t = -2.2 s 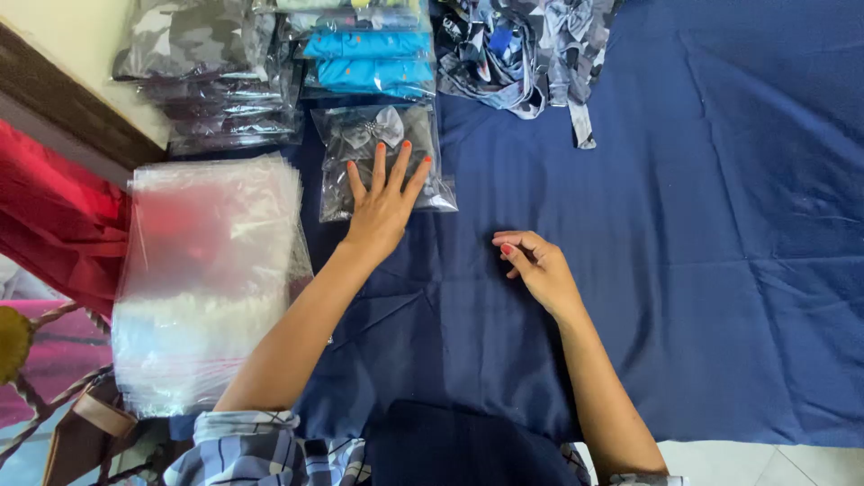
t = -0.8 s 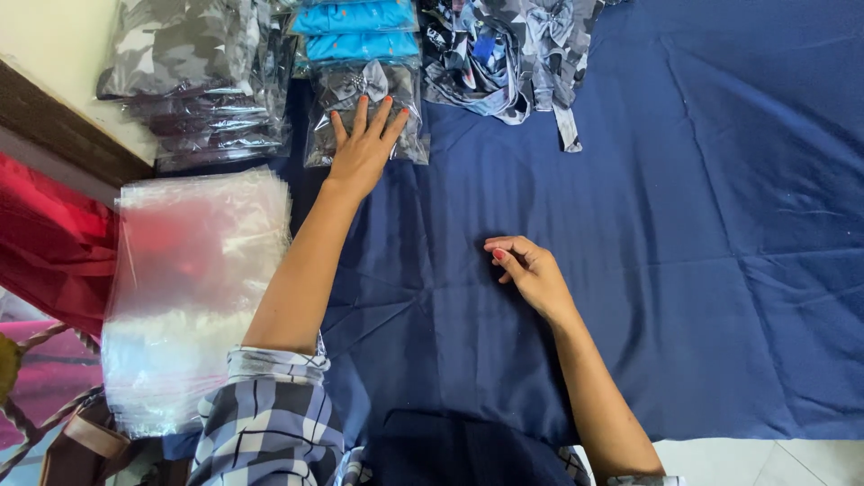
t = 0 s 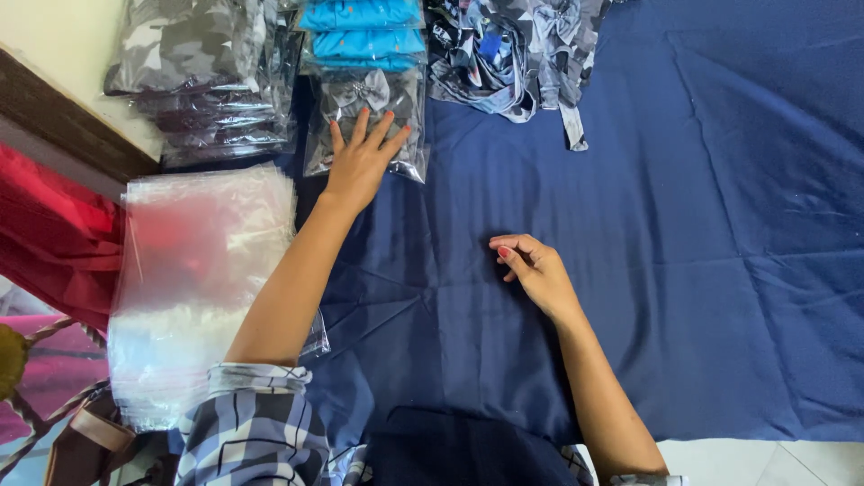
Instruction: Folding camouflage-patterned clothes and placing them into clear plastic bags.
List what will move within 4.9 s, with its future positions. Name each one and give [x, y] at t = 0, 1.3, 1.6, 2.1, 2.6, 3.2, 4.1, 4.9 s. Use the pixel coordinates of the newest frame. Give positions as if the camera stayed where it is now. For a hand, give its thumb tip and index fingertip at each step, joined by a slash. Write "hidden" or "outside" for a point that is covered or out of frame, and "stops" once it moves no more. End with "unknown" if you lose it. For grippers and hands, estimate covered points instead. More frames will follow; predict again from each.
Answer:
camouflage garment with bow and straps: [551, 16] [551, 16] [551, 16] [551, 16] [551, 16] outside [519, 54] [520, 110]
left hand: [374, 159]/[408, 130] [394, 183]/[409, 131] [418, 164]/[406, 114] [412, 156]/[408, 105] [417, 174]/[413, 128] [456, 202]/[453, 180] [450, 191]/[454, 166] [477, 211]/[476, 175]
right hand: [503, 248]/[491, 246] [504, 249]/[491, 246] [504, 248]/[492, 245] [503, 249]/[491, 246] [505, 193]/[497, 186] [504, 126]/[523, 112] [485, 282]/[473, 280] [569, 205]/[591, 199]

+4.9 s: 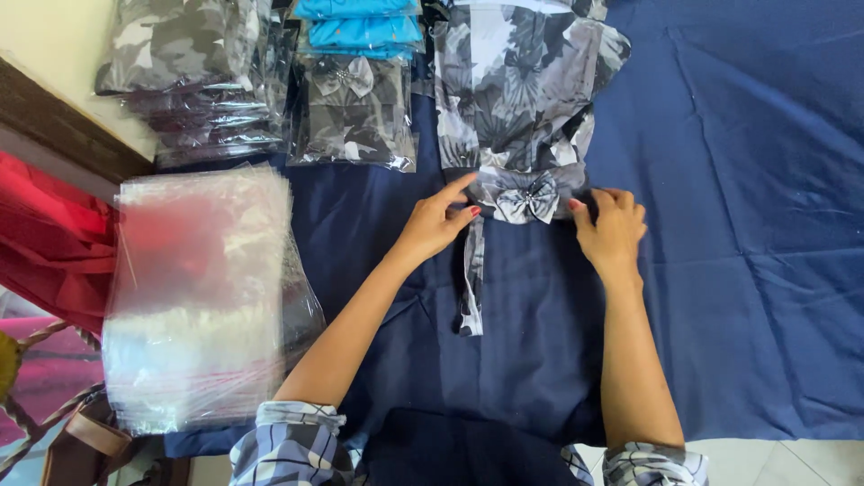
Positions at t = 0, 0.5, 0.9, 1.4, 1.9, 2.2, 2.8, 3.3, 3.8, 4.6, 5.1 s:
camouflage garment with bow and straps: [520, 108] [521, 102] [520, 99] [520, 106] [520, 109] [524, 106] [523, 108] [524, 110] [523, 116] [525, 133] [533, 139]
left hand: [477, 210]/[476, 174] [463, 197]/[461, 157] [454, 190]/[457, 156] [456, 196]/[447, 156] [465, 204]/[449, 196] [479, 207]/[479, 171] [477, 216]/[481, 180] [466, 203]/[457, 162] [478, 216]/[461, 162] [475, 213]/[446, 150] [468, 201]/[425, 141]
right hand: [570, 203]/[591, 197] [596, 189]/[584, 172] [584, 202]/[594, 170] [572, 201]/[583, 188] [565, 189]/[559, 182] [586, 184]/[560, 176] [596, 187]/[559, 187] [560, 229]/[554, 198] [546, 229]/[537, 210] [570, 285]/[575, 265] [619, 333]/[606, 325]

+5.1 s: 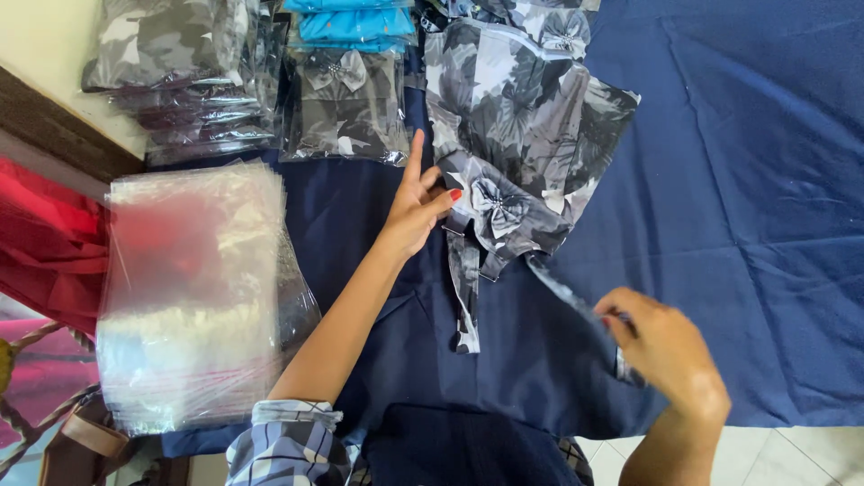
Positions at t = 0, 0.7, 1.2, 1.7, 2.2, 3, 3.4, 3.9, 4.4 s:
left hand: [459, 194]/[415, 135] [471, 202]/[434, 140] [470, 252]/[480, 209] [562, 335]/[570, 331] [539, 285]/[533, 209] [455, 263]/[445, 252] [477, 244]/[471, 242] [479, 234]/[479, 214] [465, 222]/[470, 208]
right hand: [611, 323]/[599, 315] [500, 333]/[494, 297] [604, 401]/[608, 393] [586, 313]/[578, 308] [528, 250]/[515, 252] [529, 241]/[522, 225] [513, 248]/[503, 231] [518, 251]/[515, 244] [514, 246]/[510, 254]

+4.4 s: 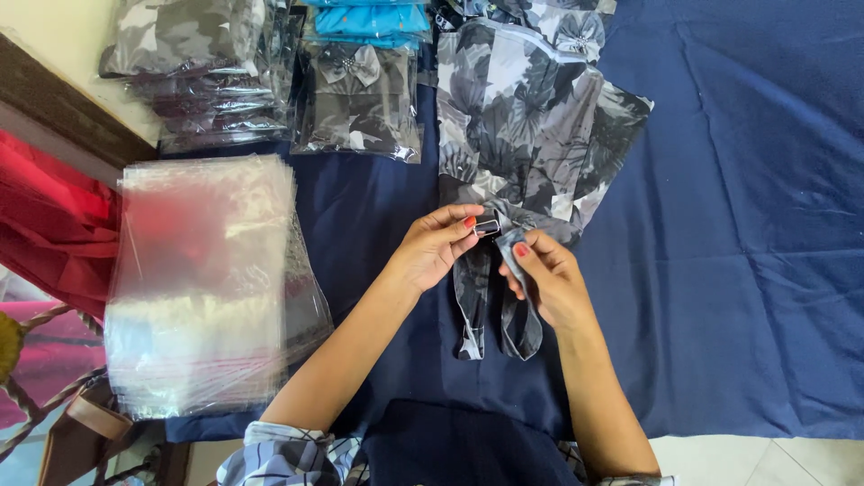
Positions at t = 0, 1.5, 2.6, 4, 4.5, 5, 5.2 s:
left hand: [472, 221]/[478, 207] [477, 230]/[480, 216] [478, 232]/[480, 218] [480, 234]/[485, 219] [482, 237]/[485, 225] [495, 238]/[497, 225] [495, 233]/[497, 223]
right hand: [521, 246]/[516, 255] [504, 246]/[499, 240] [493, 245]/[497, 221] [507, 241]/[502, 244] [498, 243]/[496, 247] [505, 238]/[509, 225] [502, 239]/[509, 231]

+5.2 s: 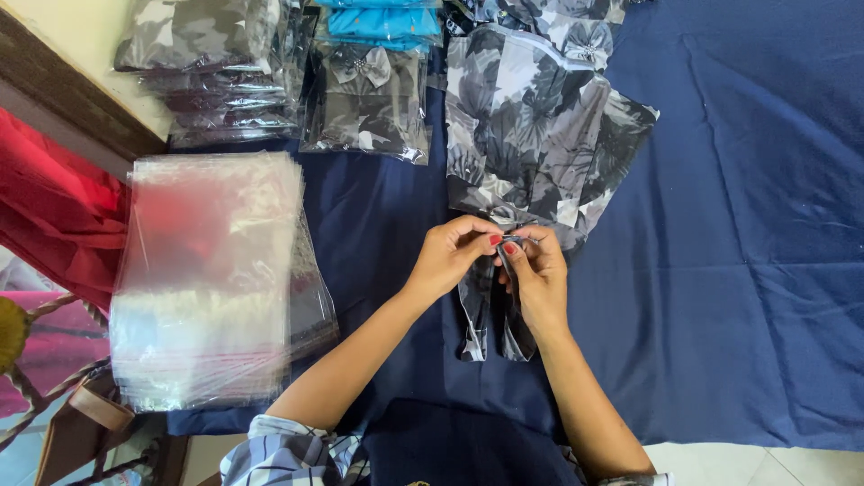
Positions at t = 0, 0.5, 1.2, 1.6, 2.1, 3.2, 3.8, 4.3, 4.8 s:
left hand: [501, 236]/[503, 227] [497, 245]/[503, 234] [497, 242]/[504, 233] [495, 248]/[503, 240] [490, 243]/[486, 246] [486, 251]/[489, 246] [498, 242]/[498, 242] [491, 239]/[492, 249] [502, 251]/[496, 253]
right hand: [508, 243]/[515, 234] [510, 243]/[514, 231] [513, 243]/[515, 233] [509, 245]/[509, 234] [503, 249]/[504, 236] [494, 254]/[502, 224] [506, 248]/[506, 245] [507, 247]/[512, 246] [556, 225]/[560, 230]

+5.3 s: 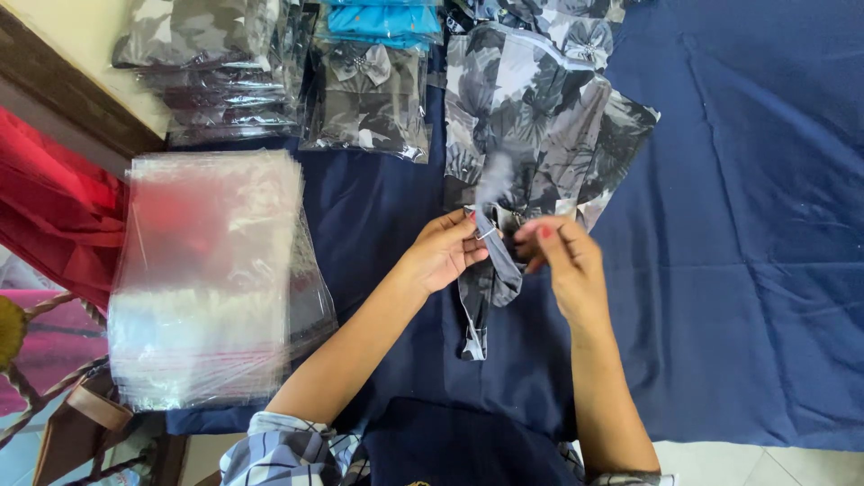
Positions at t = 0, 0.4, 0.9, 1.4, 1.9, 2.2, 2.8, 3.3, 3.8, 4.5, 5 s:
left hand: [479, 215]/[484, 220] [480, 232]/[482, 230] [481, 228]/[479, 218] [501, 252]/[500, 231] [496, 231]/[492, 233] [497, 231]/[495, 230] [494, 241]/[496, 237] [484, 230]/[485, 221] [511, 254]/[510, 232] [500, 267]/[519, 232] [501, 247]/[511, 221]
right hand: [545, 224]/[527, 229] [510, 275]/[489, 281] [529, 271]/[521, 255] [511, 254]/[513, 255] [511, 261]/[513, 253] [509, 258]/[514, 254] [518, 255]/[521, 249] [511, 254]/[513, 258] [511, 265]/[523, 240] [528, 255]/[529, 255] [566, 264]/[559, 264]

